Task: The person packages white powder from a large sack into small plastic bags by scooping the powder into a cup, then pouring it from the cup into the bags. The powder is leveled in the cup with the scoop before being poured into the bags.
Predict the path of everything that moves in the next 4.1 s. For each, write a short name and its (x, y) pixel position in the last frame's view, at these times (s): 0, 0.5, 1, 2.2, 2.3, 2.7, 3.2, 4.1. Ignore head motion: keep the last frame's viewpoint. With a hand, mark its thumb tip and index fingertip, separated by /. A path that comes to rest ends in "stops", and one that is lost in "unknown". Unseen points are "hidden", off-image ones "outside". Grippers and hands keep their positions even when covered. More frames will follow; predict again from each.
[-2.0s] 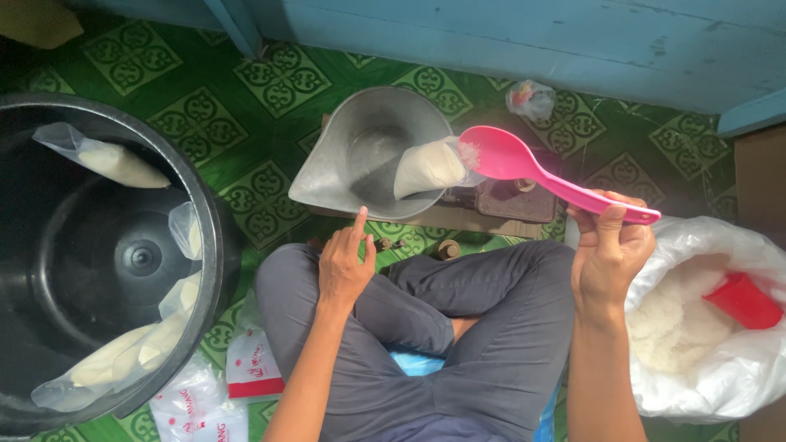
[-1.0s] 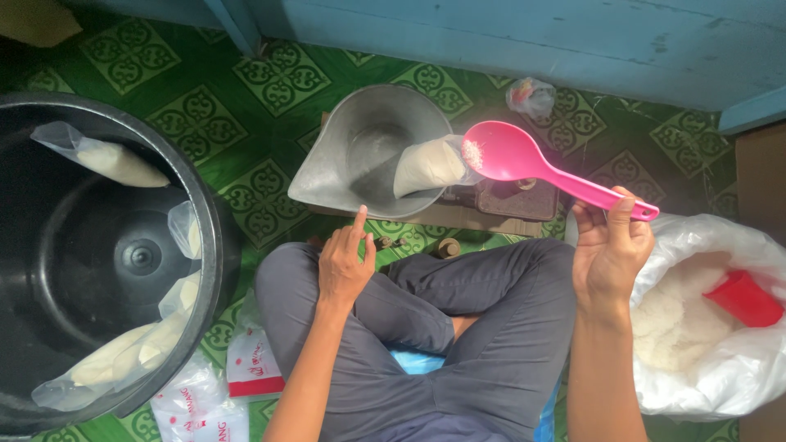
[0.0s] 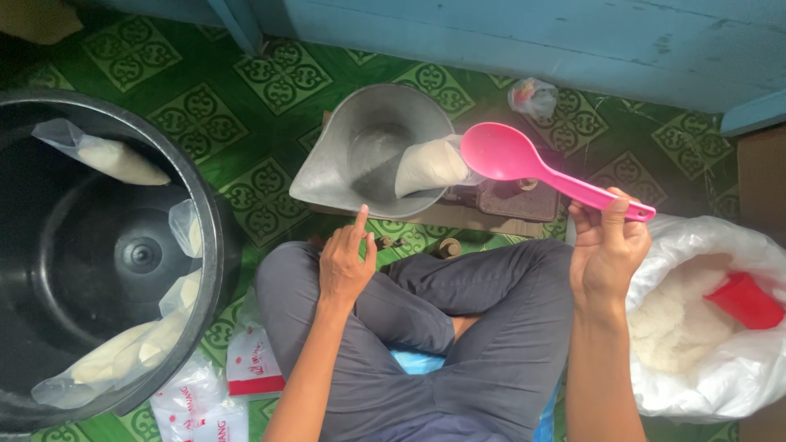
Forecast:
pink plastic spoon: (540, 172) (543, 171) (516, 177) (509, 171) (509, 171) (518, 169) (521, 170) (555, 168)
left hand: (367, 234)/(363, 208) (367, 233)/(363, 208) (412, 228)/(411, 210) (451, 220)/(447, 191) (450, 220)/(447, 191) (454, 221)/(454, 191) (462, 225)/(460, 187) (406, 238)/(397, 210)
right hand: (621, 199)/(611, 191) (626, 203)/(615, 197) (570, 195)/(567, 194) (586, 169)/(574, 168) (590, 168)/(578, 165) (603, 169)/(590, 165) (603, 174)/(592, 170) (646, 178)/(629, 176)

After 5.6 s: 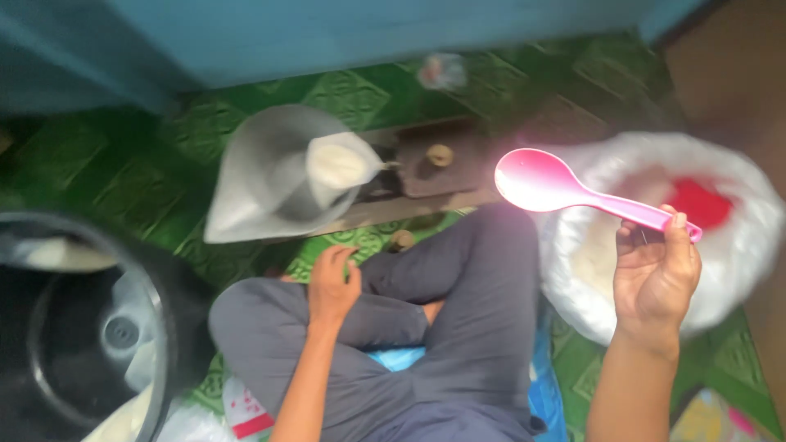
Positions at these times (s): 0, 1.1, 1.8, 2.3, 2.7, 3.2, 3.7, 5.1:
pink plastic spoon: (581, 195) (677, 314) (653, 232) (479, 155) (373, 157) (338, 154) (354, 150) (474, 155)
left hand: (350, 265)/(352, 249) (363, 276)/(365, 266) (357, 285)/(358, 271) (351, 282)/(353, 269) (337, 248)/(335, 228) (313, 201)/(287, 173) (331, 232)/(315, 203) (350, 270)/(313, 226)
right hand: (678, 218)/(663, 213) (671, 360)/(676, 348) (731, 297)/(718, 275) (563, 185)/(557, 175) (411, 164)/(417, 160) (365, 156)/(372, 155) (393, 159)/(399, 156) (559, 169)/(552, 163)

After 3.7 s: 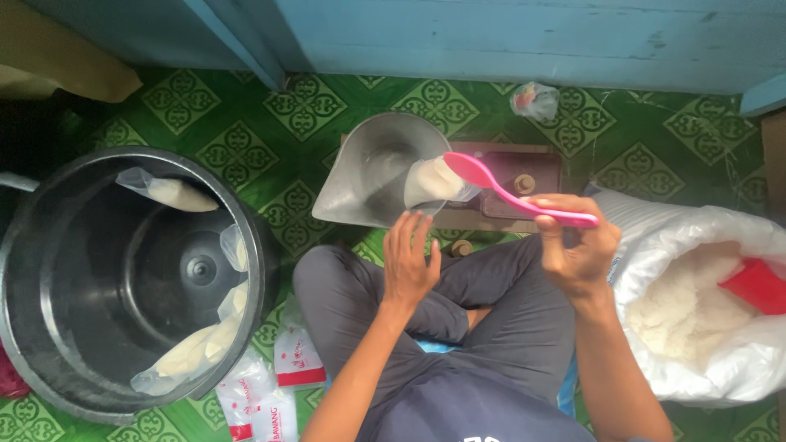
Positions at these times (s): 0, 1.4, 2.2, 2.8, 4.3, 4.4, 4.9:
pink plastic spoon: (501, 192) (585, 208) (583, 208) (583, 208) (481, 198) (479, 198) (471, 193)
left hand: (432, 242)/(430, 216) (430, 275)/(412, 230) (431, 274)/(412, 231) (431, 273)/(411, 230) (440, 208)/(415, 176) (437, 207)/(416, 177) (426, 203)/(419, 181)
right hand: (538, 209)/(540, 205) (670, 243)/(660, 233) (664, 242)/(656, 234) (663, 241)/(655, 233) (502, 201)/(504, 200) (500, 199)/(500, 197) (512, 189)/(507, 186)

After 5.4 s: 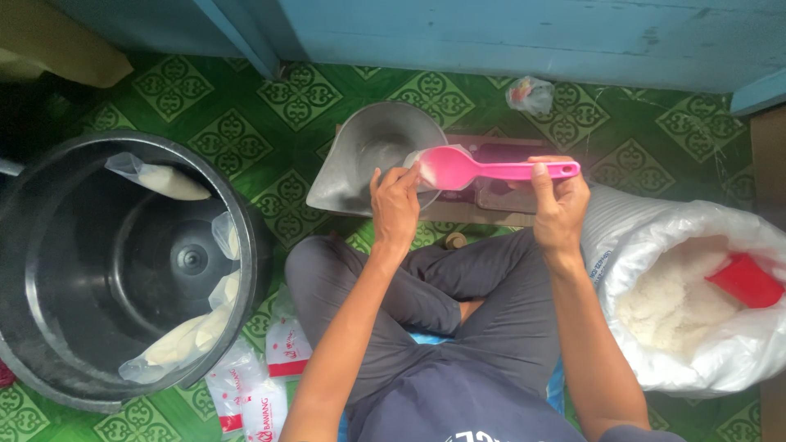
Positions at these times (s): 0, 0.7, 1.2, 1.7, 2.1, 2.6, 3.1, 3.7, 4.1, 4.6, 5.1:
pink plastic spoon: (481, 169) (486, 170) (486, 169) (486, 168) (492, 168) (513, 164) (535, 164) (535, 162) (535, 163) (523, 166) (513, 171)
left hand: (417, 180)/(418, 165) (418, 178)/(424, 166) (426, 181)/(422, 164) (431, 186)/(423, 164) (430, 185)/(424, 165) (432, 194)/(413, 168) (406, 241)/(396, 214) (409, 251)/(403, 218) stops
right hand: (536, 166)/(528, 161) (550, 164)/(541, 160) (548, 165)/(539, 161) (551, 164)/(540, 160) (556, 163)/(546, 160) (587, 163)/(576, 158) (614, 171)/(603, 164) (619, 172)/(608, 166) (618, 173)/(607, 167) (597, 181)/(591, 175) (574, 186)/(571, 180)

